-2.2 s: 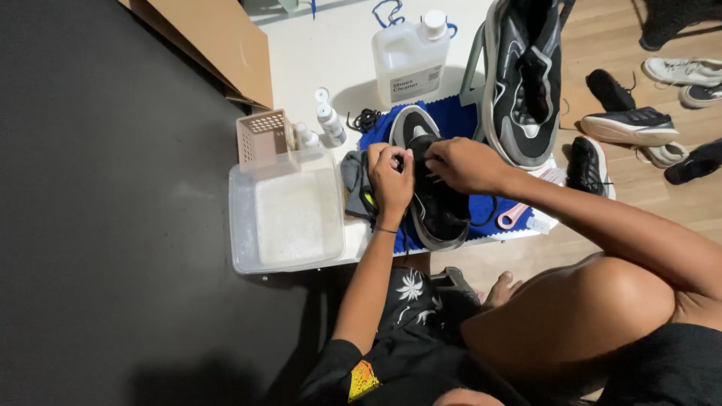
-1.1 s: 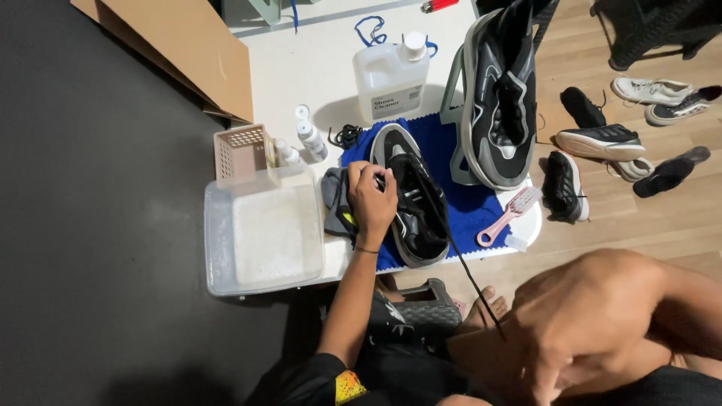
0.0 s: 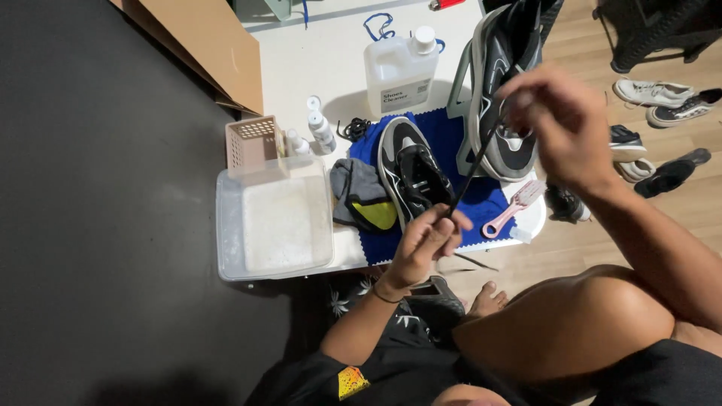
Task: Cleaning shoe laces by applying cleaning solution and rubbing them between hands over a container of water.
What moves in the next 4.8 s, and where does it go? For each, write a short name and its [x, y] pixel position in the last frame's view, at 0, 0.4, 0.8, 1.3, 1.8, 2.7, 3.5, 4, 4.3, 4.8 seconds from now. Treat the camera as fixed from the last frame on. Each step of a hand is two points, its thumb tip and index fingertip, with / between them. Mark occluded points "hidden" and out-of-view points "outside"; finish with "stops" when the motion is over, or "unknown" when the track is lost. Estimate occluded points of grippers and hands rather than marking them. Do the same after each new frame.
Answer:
black shoelace: [469, 177] [459, 179] [416, 172] [434, 192] [405, 181] [412, 188] [402, 193] [389, 193] [395, 186] [379, 185]
left hand: [447, 225]/[467, 228] [465, 179]/[485, 189] [371, 150]/[395, 171] [408, 160]/[438, 172] [393, 147]/[404, 160] [380, 155]/[402, 143] [384, 162]/[394, 183] [383, 165]/[384, 184] [378, 171]/[387, 164] [375, 172]/[365, 151]
right hand: [519, 103]/[502, 93] [455, 217]/[408, 159] [440, 182]/[436, 198] [423, 171]/[434, 167] [410, 203]/[402, 151] [407, 167]/[406, 163] [412, 189]/[402, 187] [401, 220]/[394, 214] [400, 219]/[392, 148] [405, 217]/[387, 194]

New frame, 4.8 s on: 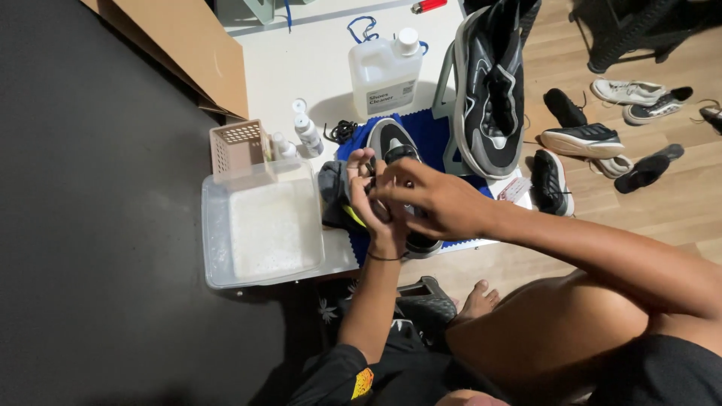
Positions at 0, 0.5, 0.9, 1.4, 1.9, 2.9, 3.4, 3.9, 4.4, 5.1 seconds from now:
black shoelace: [373, 186] [373, 182] [336, 193] [286, 207] [290, 207] [295, 208] [286, 219] [285, 207] [294, 210] [297, 216]
left hand: [368, 174]/[358, 153] [361, 173]/[371, 179] [290, 184]/[308, 206] [196, 179]/[254, 165] [315, 237]/[309, 198] [276, 212]/[277, 211] [277, 209]/[285, 212] [279, 203]/[275, 201] [288, 227]/[281, 200] [289, 214]/[287, 213]
right hand: [399, 216]/[381, 194] [377, 194]/[378, 191] [378, 199]/[368, 182] [373, 203]/[359, 188] [374, 214]/[360, 197] [349, 134]/[306, 149] [320, 229]/[297, 224] [295, 185]/[287, 174] [297, 184]/[294, 179] [299, 187]/[306, 185]

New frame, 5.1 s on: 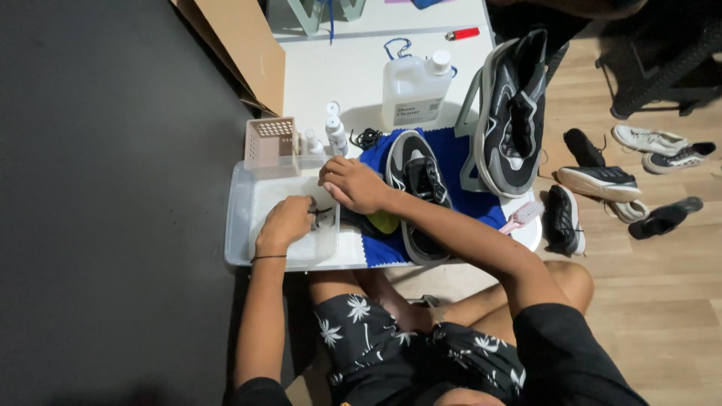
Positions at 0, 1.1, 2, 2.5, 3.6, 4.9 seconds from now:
black shoelace: [317, 214] [303, 210] [265, 177] [263, 176] hidden [272, 206]
small white flip-top bottle: [337, 136] [337, 136] [337, 136] [337, 136] [337, 136] [325, 120]
left hand: [310, 212]/[308, 210] [301, 216]/[299, 216] [263, 173]/[259, 167] [262, 186]/[262, 173] [236, 196]/[254, 172] [253, 195]/[263, 190]
right hand: [326, 185]/[332, 186] [326, 182]/[331, 185] [278, 215]/[260, 155] [253, 153]/[245, 168] [248, 226]/[243, 209] [318, 133]/[325, 122]

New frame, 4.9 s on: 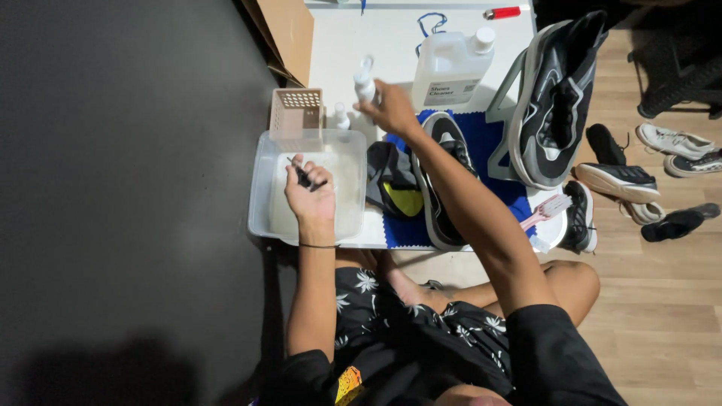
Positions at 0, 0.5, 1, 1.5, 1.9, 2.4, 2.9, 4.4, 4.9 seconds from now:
black shoelace: [305, 177] [334, 172] [350, 168] [358, 161] [363, 162] [369, 162] [371, 159] hidden hidden
small white flip-top bottle: [367, 92] [356, 107] [361, 101] [372, 94] [374, 99] [377, 101] [382, 96] [375, 102] [364, 113]
left hand: [286, 164]/[297, 160] [315, 156]/[319, 148] [331, 152]/[339, 135] [335, 142]/[345, 125] [341, 144]/[350, 128] [342, 145]/[356, 122] [342, 144]/[358, 119] [313, 159]/[321, 181] [306, 158]/[317, 177]
right hand: [357, 106]/[365, 95] [366, 113]/[338, 107] [370, 111]/[338, 105] [377, 104]/[349, 98] [380, 104]/[351, 102] [385, 103]/[355, 105] [394, 100]/[360, 98] [367, 112]/[374, 98] [382, 121]/[387, 97]

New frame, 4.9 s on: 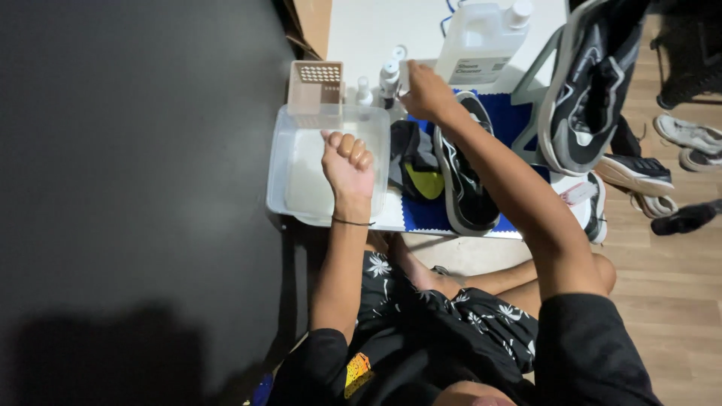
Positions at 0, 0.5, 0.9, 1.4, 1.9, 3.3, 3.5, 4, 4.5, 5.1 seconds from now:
black shoelace: hidden [332, 141] hidden hidden hidden [304, 161] [303, 157] [300, 154] [301, 148] [309, 147]
left hand: [323, 131]/[334, 152] [339, 138]/[341, 119] [333, 145]/[344, 124] [297, 149]/[316, 122] [303, 164]/[322, 138] [285, 153]/[297, 142] [283, 155]/[295, 143] [282, 157]/[291, 155] [279, 162]/[287, 151] [281, 158]/[287, 141]
right hand: [403, 97]/[410, 71] [316, 152]/[311, 113] [305, 153]/[290, 131] [305, 148]/[293, 125] [304, 139]/[296, 111] [297, 133]/[289, 144] [296, 137]/[289, 148] [289, 131]/[288, 154] [296, 140]/[282, 138] [300, 138]/[290, 149]

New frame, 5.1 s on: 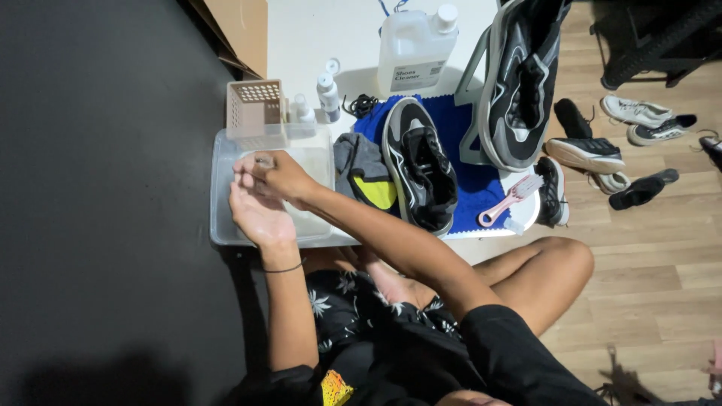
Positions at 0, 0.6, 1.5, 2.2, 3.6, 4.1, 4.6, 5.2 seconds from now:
black shoelace: [261, 169] [248, 176] [257, 191] [268, 184] [276, 155] [271, 164] [258, 164] [258, 171]
left hand: [233, 184]/[238, 165] [227, 169]/[239, 147] [221, 157]/[222, 129] [203, 152]/[211, 125] [240, 135]/[224, 115] [238, 143]/[253, 134] [231, 154]/[245, 147] [229, 150]/[242, 143]
right hand: [249, 162]/[240, 174] [236, 177]/[223, 179] [235, 214]/[229, 177] [265, 180]/[248, 175] [276, 119]/[267, 139] [244, 139]/[249, 149] [236, 150]/[225, 145] [235, 160]/[224, 154]

